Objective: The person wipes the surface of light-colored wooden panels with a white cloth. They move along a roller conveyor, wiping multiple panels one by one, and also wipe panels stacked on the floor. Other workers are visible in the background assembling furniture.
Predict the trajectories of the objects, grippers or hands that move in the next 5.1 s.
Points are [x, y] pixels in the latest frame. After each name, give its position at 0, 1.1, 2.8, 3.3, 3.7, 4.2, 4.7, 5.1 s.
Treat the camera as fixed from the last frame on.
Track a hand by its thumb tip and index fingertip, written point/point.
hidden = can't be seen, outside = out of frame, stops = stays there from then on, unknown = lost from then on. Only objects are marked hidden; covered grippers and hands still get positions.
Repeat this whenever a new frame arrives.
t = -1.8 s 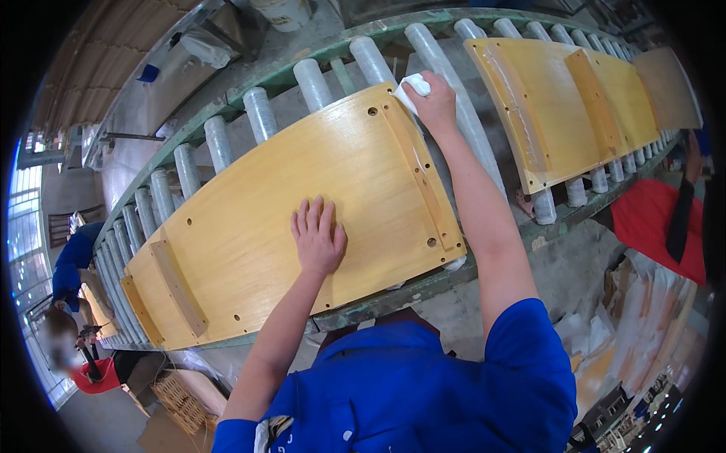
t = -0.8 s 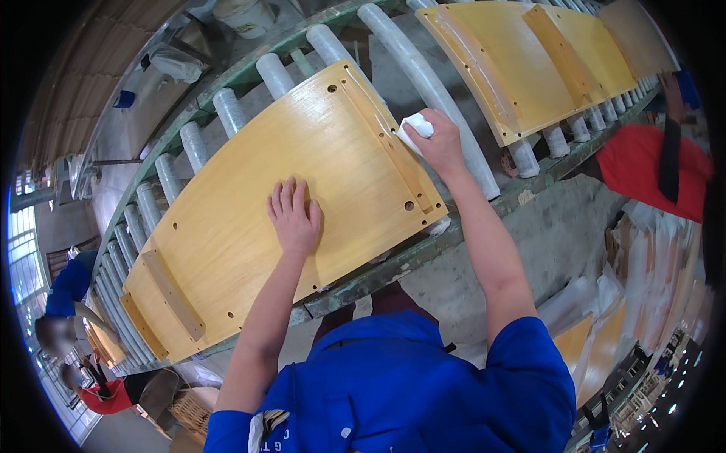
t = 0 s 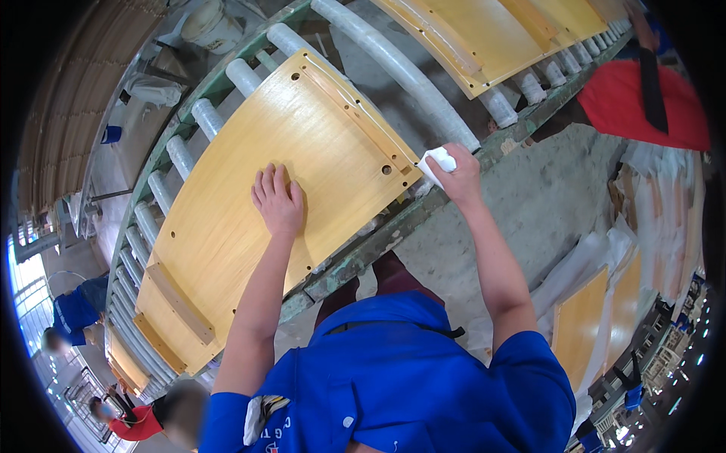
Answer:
white cloth: [437, 163] [500, 214] [364, 233] [203, 271] [159, 264] [186, 299] [222, 336] [203, 280]
left hand: [293, 183]/[281, 166] [314, 114]/[326, 82] [194, 289]/[195, 291] [201, 310]/[187, 307] stops
right hand: [429, 158]/[439, 155] [514, 200]/[503, 187] [371, 212]/[345, 207] [195, 265]/[198, 254] [154, 264]/[157, 256] [186, 302]/[182, 297] [219, 336]/[217, 330] [195, 277]/[197, 267]

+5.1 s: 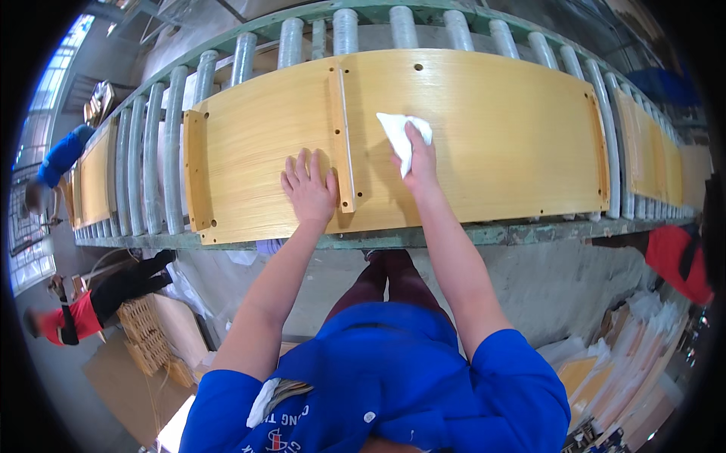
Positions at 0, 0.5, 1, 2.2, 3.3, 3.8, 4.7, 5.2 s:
white cloth: [403, 136] [366, 73] [367, 77] [387, 196] [268, 159] [186, 217] [195, 218] [185, 162]
right hand: [407, 124]/[404, 119] [360, 64]/[373, 61] [360, 70]/[372, 66] [378, 193]/[385, 187] [268, 161]/[255, 135] [186, 222]/[183, 214] [197, 224]/[194, 215] [186, 168]/[184, 159]

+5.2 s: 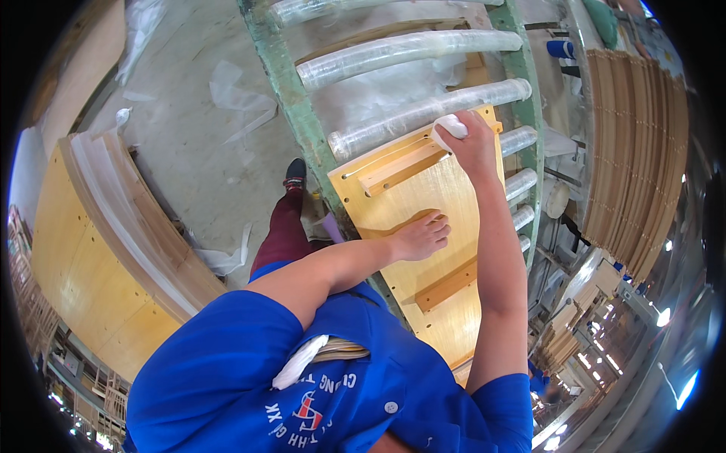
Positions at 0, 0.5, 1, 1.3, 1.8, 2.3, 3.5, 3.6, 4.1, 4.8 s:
white cloth: [448, 129] [447, 125] [505, 106] [506, 105] [506, 105] [388, 163] [477, 226] [460, 266] [385, 273] [350, 203]
left hand: [436, 244]/[443, 236] [436, 245]/[442, 236] [434, 247]/[441, 239] [434, 248]/[441, 239] [434, 248]/[441, 240] [435, 249]/[440, 242] [429, 244]/[439, 234] [432, 245]/[442, 234] [262, 206]/[267, 199] [226, 150]/[230, 141]
right hand: [439, 127]/[451, 123] [441, 123]/[452, 119] [494, 101]/[505, 100] [497, 99]/[508, 99] [496, 100]/[507, 98] [384, 162]/[392, 148] [493, 228]/[482, 203] [476, 263]/[468, 238] [394, 272]/[391, 258] [345, 196]/[362, 199]

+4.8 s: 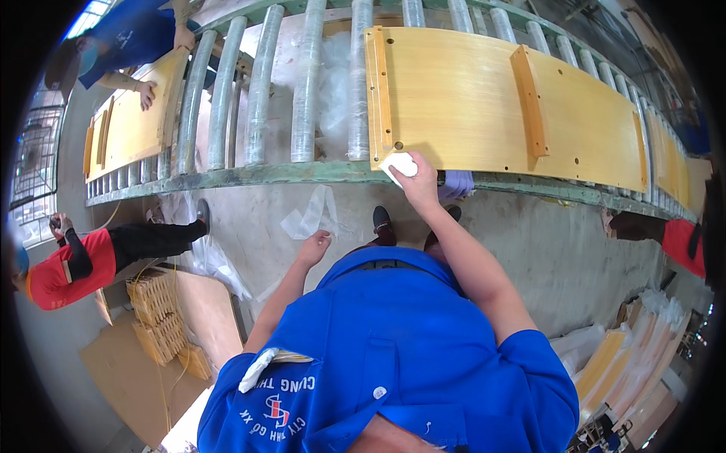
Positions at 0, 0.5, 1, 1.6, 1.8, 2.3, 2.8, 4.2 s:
white cloth: [399, 166] [412, 168] [428, 168] [515, 178] [516, 177] [532, 177] [578, 185] [582, 183]
left hand: [328, 238]/[326, 233] [309, 245]/[305, 241] [322, 236]/[319, 233] [344, 227]/[340, 223] [349, 227]/[344, 222] [363, 226]/[357, 221] [442, 185]/[441, 180] [484, 144]/[480, 116]
right hand: [390, 167]/[401, 156] [405, 168]/[416, 161] [423, 168]/[433, 162] [510, 173]/[521, 171] [514, 173]/[525, 172] [530, 173]/[539, 173] [577, 180]/[582, 184] [582, 181]/[586, 182]

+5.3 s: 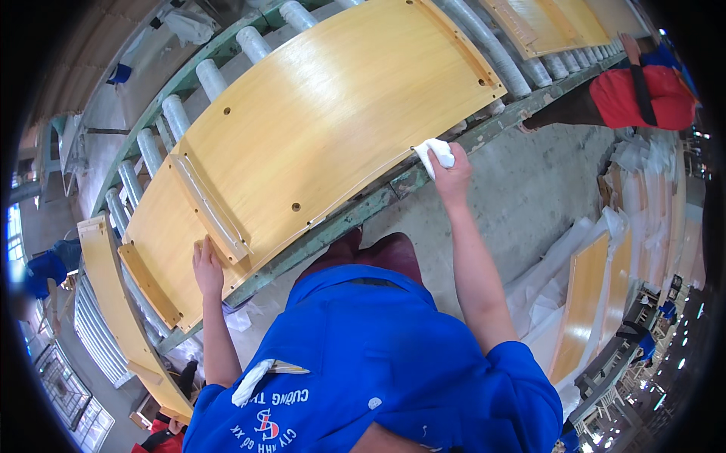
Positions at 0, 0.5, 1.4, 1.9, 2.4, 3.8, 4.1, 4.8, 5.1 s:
white cloth: [434, 155] [457, 140] [520, 103] [519, 98] [525, 113] [585, 255] [617, 227] [640, 226] [649, 221]
left hand: [211, 251]/[206, 235] [200, 229]/[206, 224] [207, 217]/[210, 224] [199, 204]/[204, 208] [225, 179]/[229, 187] [512, 167]/[503, 163] [547, 148]/[538, 143] [610, 151]/[606, 147] [613, 144]/[609, 141]
right hand: [431, 150]/[440, 148] [453, 136]/[463, 135] [518, 97]/[525, 99] [519, 93]/[526, 93] [539, 113]/[527, 107] [594, 257]/[595, 239] [624, 233]/[622, 214] [642, 233]/[643, 220] [650, 229]/[652, 216]

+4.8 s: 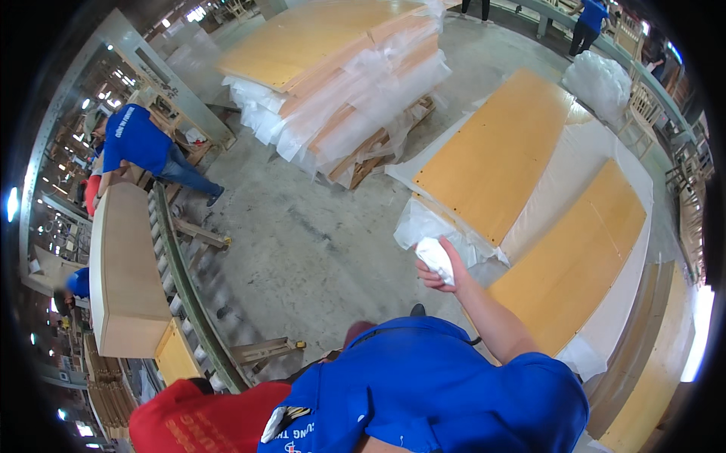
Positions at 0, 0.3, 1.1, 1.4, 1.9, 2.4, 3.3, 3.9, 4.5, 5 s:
white cloth: [434, 259] [401, 199] [460, 181] [458, 204] [424, 216] [471, 180] [525, 119] [569, 96] [573, 101] [573, 103]
left hand: [336, 348]/[334, 351] [314, 313]/[314, 319] [408, 163]/[401, 169] [430, 184]/[419, 190] [432, 198]/[416, 198] [499, 150]/[507, 147] [515, 95]/[515, 90] [518, 74]/[520, 81] stops
right hand: [442, 235]/[415, 249] [412, 176]/[384, 188] [483, 182]/[463, 163] [479, 216]/[469, 191] [439, 235]/[443, 210] [483, 187]/[484, 179] [537, 119]/[533, 122] [571, 93]/[573, 98] [573, 99]/[574, 102] [573, 101]/[575, 105]

